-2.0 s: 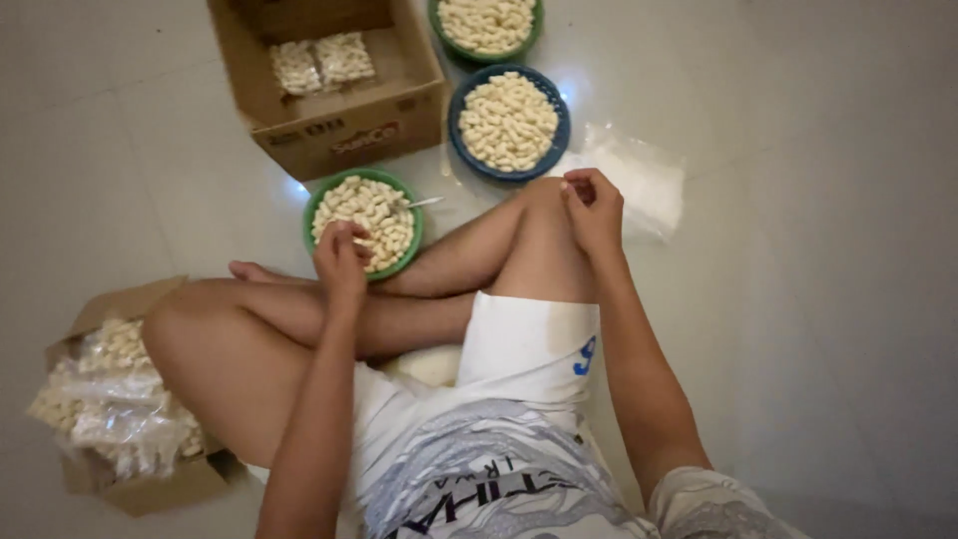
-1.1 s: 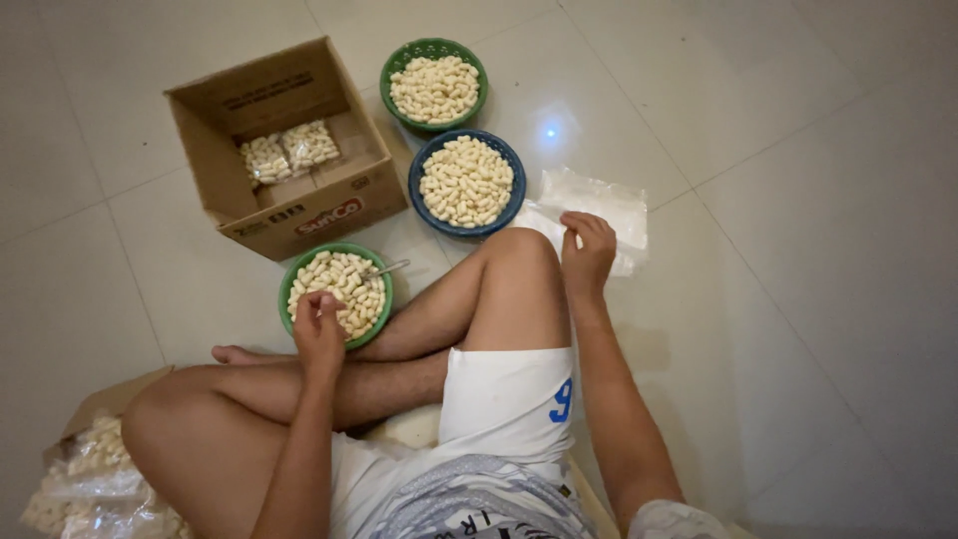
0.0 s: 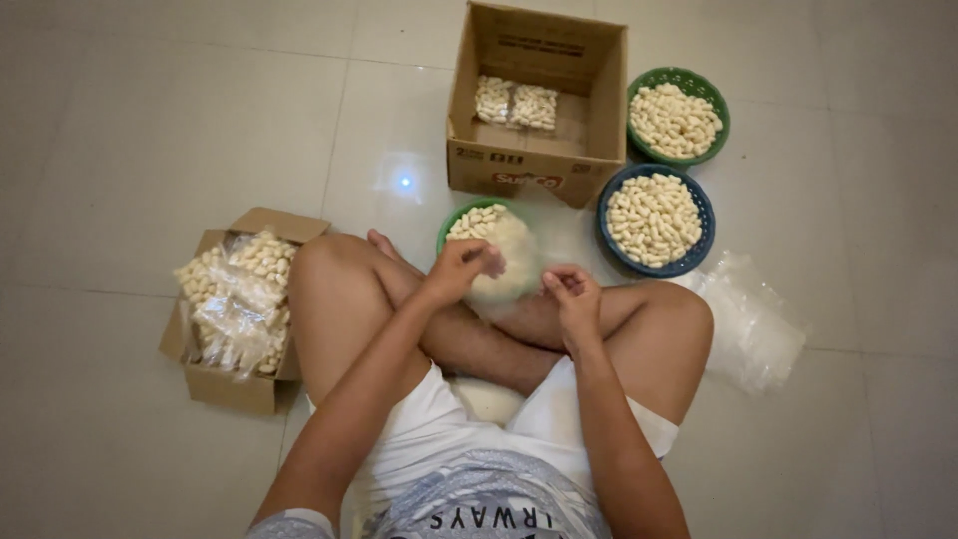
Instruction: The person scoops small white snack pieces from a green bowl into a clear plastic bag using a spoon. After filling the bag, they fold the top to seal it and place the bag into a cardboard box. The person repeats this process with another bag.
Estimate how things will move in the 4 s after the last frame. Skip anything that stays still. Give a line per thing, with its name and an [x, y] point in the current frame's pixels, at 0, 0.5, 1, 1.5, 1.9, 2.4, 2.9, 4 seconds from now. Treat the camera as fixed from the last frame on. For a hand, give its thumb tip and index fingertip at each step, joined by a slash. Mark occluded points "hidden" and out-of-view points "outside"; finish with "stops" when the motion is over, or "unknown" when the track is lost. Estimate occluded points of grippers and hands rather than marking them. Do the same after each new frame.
clear plastic bag: [506, 260] [500, 237] [496, 242] [511, 243] [509, 242] [501, 264] [493, 312] [507, 268]
left hand: [496, 256]/[500, 263] [478, 251]/[480, 248] [479, 254]/[467, 246] [491, 263]/[479, 244] [492, 262]/[480, 241] [498, 307]/[506, 232] [452, 345]/[547, 301] [494, 311]/[502, 243]
right hand: [549, 276]/[552, 271] [768, 330]/[766, 337] [768, 356]/[814, 400] [536, 262]/[545, 237] [538, 247]/[539, 230] [525, 284]/[527, 276] [531, 324]/[528, 317] [552, 288]/[551, 279]

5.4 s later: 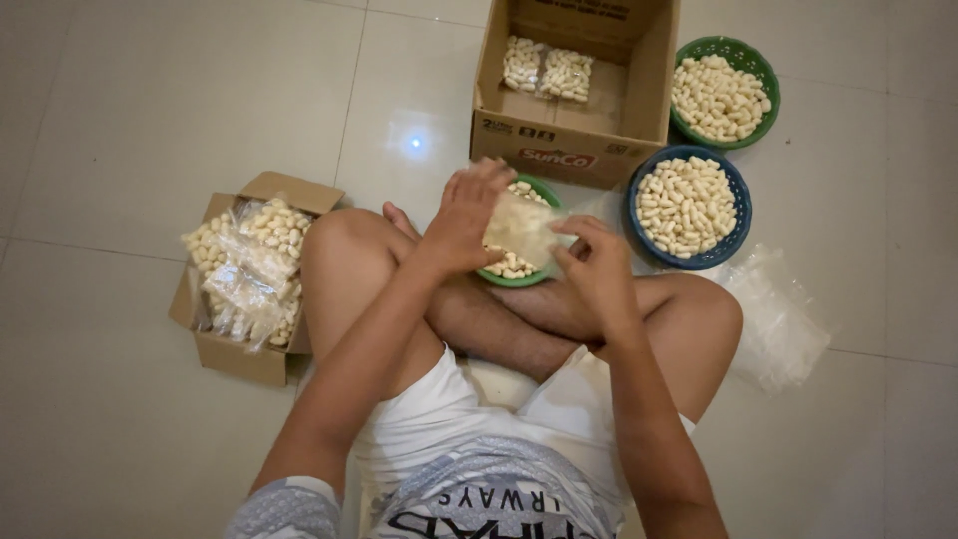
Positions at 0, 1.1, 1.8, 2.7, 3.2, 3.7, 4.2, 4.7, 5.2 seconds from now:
clear plastic bag: [522, 229] [518, 204] [524, 232] [504, 204] [504, 204] [502, 209] [501, 212] [501, 213] [500, 223]
metal spoon: hidden hidden hidden [564, 235] [570, 233] [601, 216] [564, 199] [609, 196] [556, 227]
left hand: [501, 251]/[509, 175] [460, 168]/[459, 182] [510, 257]/[522, 188] [503, 244]/[484, 183] [493, 240]/[480, 183] [480, 244]/[476, 188] [485, 245]/[482, 192] [476, 245]/[478, 198] [475, 252]/[480, 204]
right hand: [557, 252]/[555, 230] [567, 256]/[570, 227] [543, 258]/[546, 231] [582, 239]/[581, 239] [600, 229]/[595, 233] [652, 211]/[647, 217] [611, 186]/[616, 196] [662, 194]/[661, 208] [579, 222]/[580, 229]

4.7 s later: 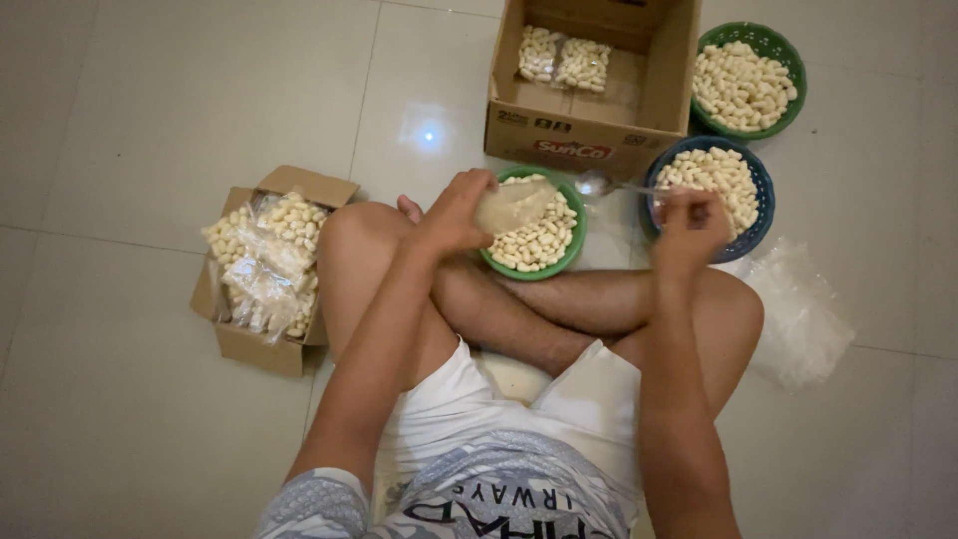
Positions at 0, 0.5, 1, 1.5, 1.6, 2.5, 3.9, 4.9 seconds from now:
metal spoon: [626, 187] [571, 219] [588, 216] [584, 192] [581, 188] [568, 228] [630, 181] [577, 228]
right hand: [681, 185]/[680, 199] [595, 214]/[596, 221] [629, 210]/[632, 218] [635, 176]/[639, 187] [636, 178]/[640, 188] [593, 220]/[594, 227] [696, 187]/[693, 194] [608, 217]/[609, 224]

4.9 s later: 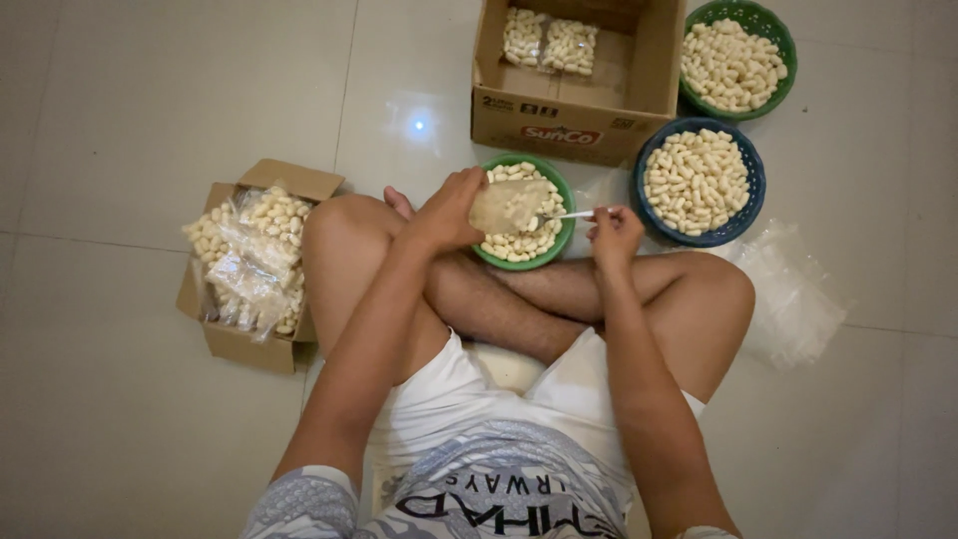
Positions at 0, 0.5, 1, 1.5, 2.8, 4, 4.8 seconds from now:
metal spoon: [569, 216] [603, 177] [616, 163] [564, 204] [564, 181] [565, 214] [581, 185]
right hand: [600, 204]/[601, 211] [662, 155]/[664, 168] [679, 167]/[677, 176] [590, 200]/[592, 207] [610, 171]/[612, 177] [589, 206]/[589, 211] [632, 162]/[637, 173]

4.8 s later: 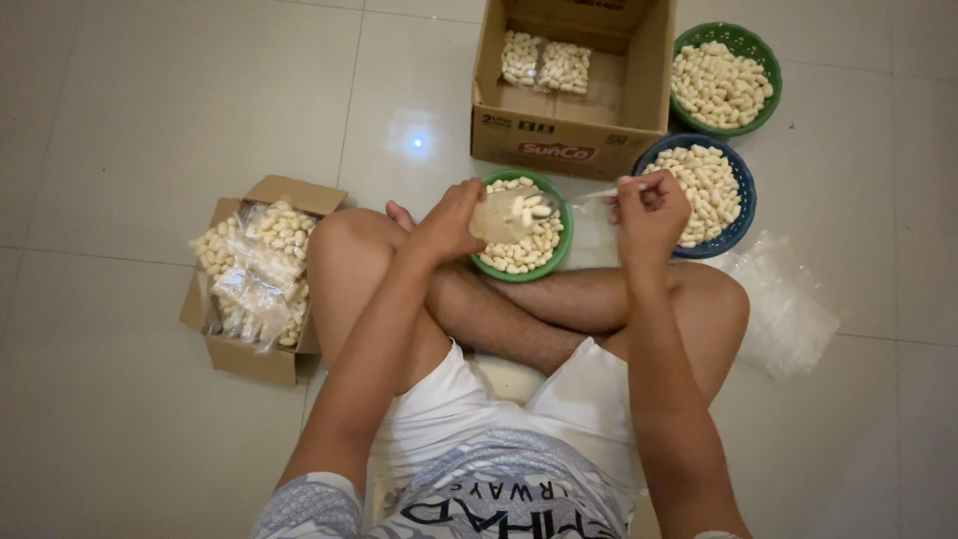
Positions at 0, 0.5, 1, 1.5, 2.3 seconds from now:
metal spoon: [578, 199] [619, 189] [558, 225] [581, 219] [590, 188]
right hand: [627, 177]/[632, 188] [673, 187]/[668, 197] [578, 219]/[575, 222] [617, 213]/[613, 215] [656, 188]/[652, 192]

